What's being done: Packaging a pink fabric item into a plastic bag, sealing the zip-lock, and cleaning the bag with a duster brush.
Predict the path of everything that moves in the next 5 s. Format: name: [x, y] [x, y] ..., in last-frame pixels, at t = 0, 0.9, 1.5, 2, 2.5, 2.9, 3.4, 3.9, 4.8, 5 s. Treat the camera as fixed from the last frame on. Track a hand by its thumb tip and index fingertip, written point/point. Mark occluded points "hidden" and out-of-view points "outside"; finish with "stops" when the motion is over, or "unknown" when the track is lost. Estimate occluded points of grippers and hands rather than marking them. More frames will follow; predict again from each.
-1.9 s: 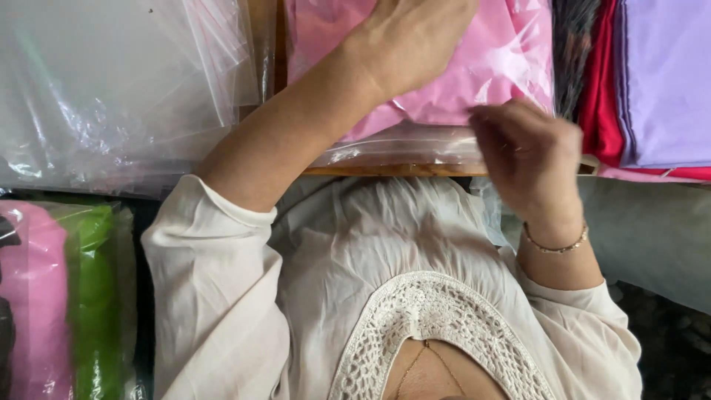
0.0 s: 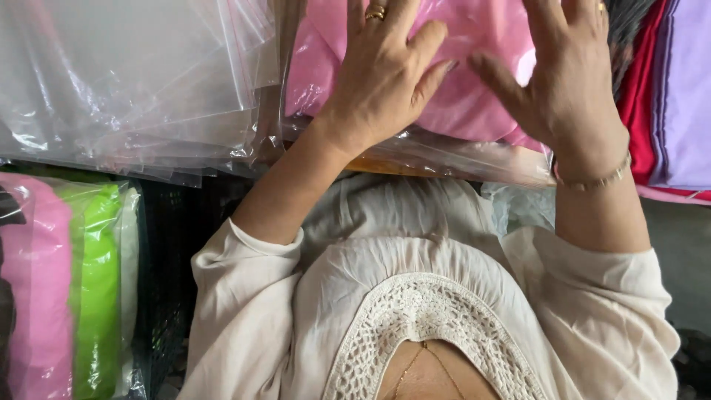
clear zip-lock bag with pink fabric: [428, 39] [440, 38] [450, 14] [450, 7] [444, 4] outside outside outside outside outside
left hand: [459, 58]/[435, 27] [459, 87]/[446, 97] [473, 37]/[459, 57] [522, 80]/[547, 39] [522, 105]/[522, 83] [501, 73]/[487, 86] [515, 83]/[506, 80] [521, 82]/[511, 95] [529, 70]/[497, 90] [519, 70]/[497, 93]
right hand: [468, 90]/[499, 19] [498, 150]/[522, 123] [523, 147]/[503, 148] [584, 86]/[591, 94] [575, 49]/[617, 51] [578, 52]/[598, 34] [568, 51]/[587, 51] [562, 70]/[579, 61] [555, 66]/[577, 78] [551, 78]/[573, 60]

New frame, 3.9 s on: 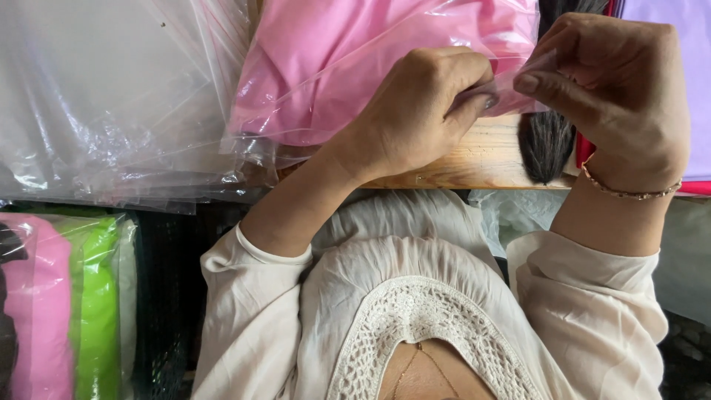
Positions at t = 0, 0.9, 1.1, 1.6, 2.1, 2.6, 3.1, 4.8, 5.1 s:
clear zip-lock bag with pink fabric: [391, 28] [387, 28] [386, 29] [386, 28] [387, 33] [412, 33] [417, 36] [432, 33] [425, 35]
left hand: [480, 96]/[472, 108] [484, 86]/[458, 105] [476, 86]/[458, 107] [486, 90]/[465, 104] [472, 113]/[462, 117] [423, 104]/[425, 122] [429, 109]/[441, 119] [389, 100]/[389, 94] [378, 116]/[382, 92]
right hand: [515, 83]/[529, 74] [509, 80]/[530, 89] [506, 90]/[525, 74] [501, 82]/[521, 86] [517, 77]/[526, 74] [576, 45]/[599, 23] [487, 85]/[493, 101] unknown

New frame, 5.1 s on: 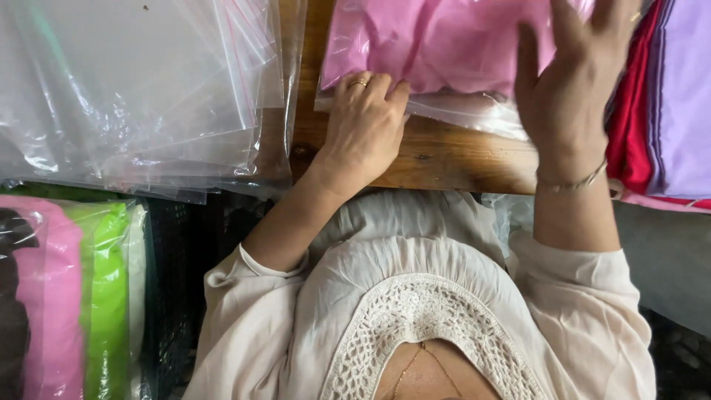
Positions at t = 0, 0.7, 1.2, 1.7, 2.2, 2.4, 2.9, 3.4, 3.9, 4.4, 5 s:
clear zip-lock bag with pink fabric: [455, 28] [461, 44] [455, 45] [453, 42] [457, 40] [457, 39] [457, 40] [459, 40] [461, 35] [459, 34] outside
left hand: [398, 112]/[404, 87] [380, 130]/[384, 101] [368, 118]/[374, 115] [404, 129]/[390, 119] [391, 109]/[388, 123] [389, 119]/[388, 129] [391, 124]/[391, 134] [392, 127]/[392, 136] [394, 134]/[394, 141] [391, 124]/[392, 125] [390, 122]/[396, 117]

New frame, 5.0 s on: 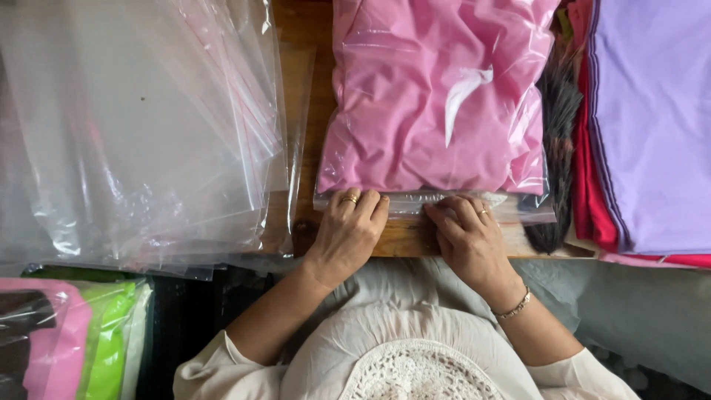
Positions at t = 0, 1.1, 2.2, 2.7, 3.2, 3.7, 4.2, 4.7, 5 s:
clear zip-lock bag with pink fabric: [437, 83] [444, 83] [443, 82] [441, 78] [446, 83] [442, 91] [439, 96] stops
left hand: [379, 205]/[384, 200] [359, 212]/[368, 209] [360, 223]/[369, 212] [359, 220]/[367, 217] [367, 220]/[367, 226] [364, 223]/[364, 228] [361, 219]/[367, 217] stops
right hand: [439, 221]/[426, 208] [502, 225]/[502, 218] [481, 230]/[482, 210] [403, 234]/[395, 205] [389, 239]/[388, 217] [402, 252]/[406, 224] [444, 245]/[445, 224] [505, 246]/[504, 227] [508, 246]/[514, 229]

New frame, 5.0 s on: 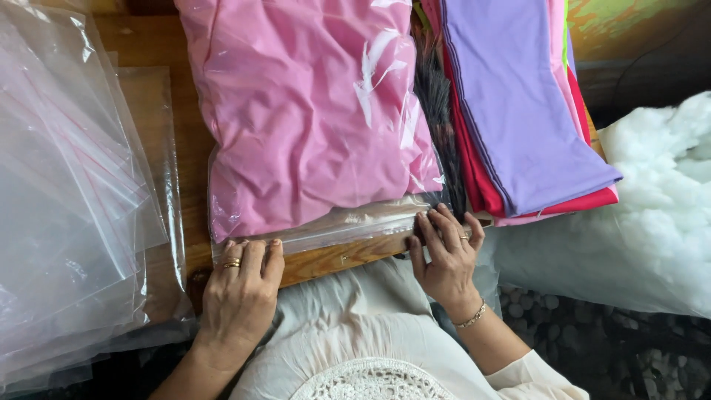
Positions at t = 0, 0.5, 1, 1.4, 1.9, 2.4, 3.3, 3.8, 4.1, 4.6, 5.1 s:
clear zip-lock bag with pink fabric: [314, 106] [314, 109] [311, 110] [310, 100] [314, 100] [321, 106] [326, 106] [338, 107] [345, 112] [348, 124] [347, 128]
left hand: [267, 248]/[276, 242] [265, 253]/[273, 241] [286, 260]/[287, 256] [295, 254]/[288, 242] [303, 256]/[291, 252] [310, 258]/[293, 253] [259, 259]/[269, 259] [262, 241]/[263, 243] [285, 240]/[284, 239] [324, 253]/[319, 250] [319, 264]/[320, 261]
right hand: [416, 233]/[418, 216] [397, 230]/[399, 224] [341, 253]/[341, 237] [345, 244]/[340, 231] [347, 242]/[344, 236] [337, 257]/[336, 233] [346, 242]/[339, 232] [343, 226]/[335, 218] [356, 220]/[353, 211] [334, 249]/[329, 246] [328, 266]/[323, 263]

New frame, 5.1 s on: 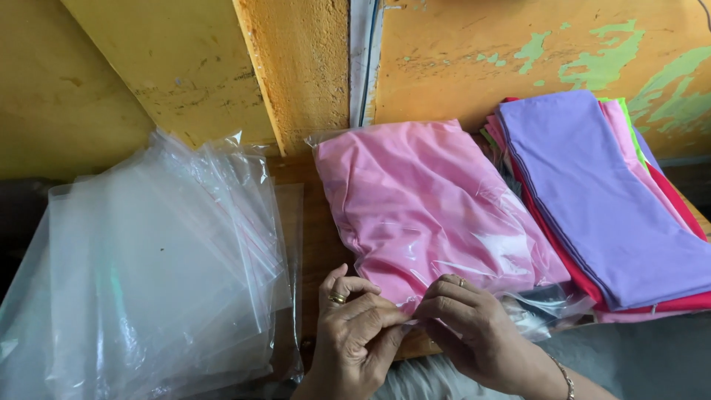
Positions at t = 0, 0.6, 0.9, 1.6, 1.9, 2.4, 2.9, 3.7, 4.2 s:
clear zip-lock bag with pink fabric: [428, 217] [428, 218] [422, 222] [419, 233] [428, 240] [431, 224] [415, 227] [404, 232] [407, 231]
left hand: [409, 320]/[410, 318] [413, 324]/[406, 326] [406, 331]/[401, 333] [419, 339]/[418, 357] [394, 365]/[398, 364] [405, 348]/[398, 352] [432, 337]/[408, 292] [417, 299]/[422, 323] [430, 315]/[432, 329]
right hand: [417, 322]/[413, 320] [429, 322]/[419, 317] [432, 330]/[428, 320] [429, 352]/[421, 347] [473, 343]/[466, 334] [513, 305]/[505, 293] [472, 297]/[478, 296] [461, 302]/[463, 303] [478, 318]/[471, 319]

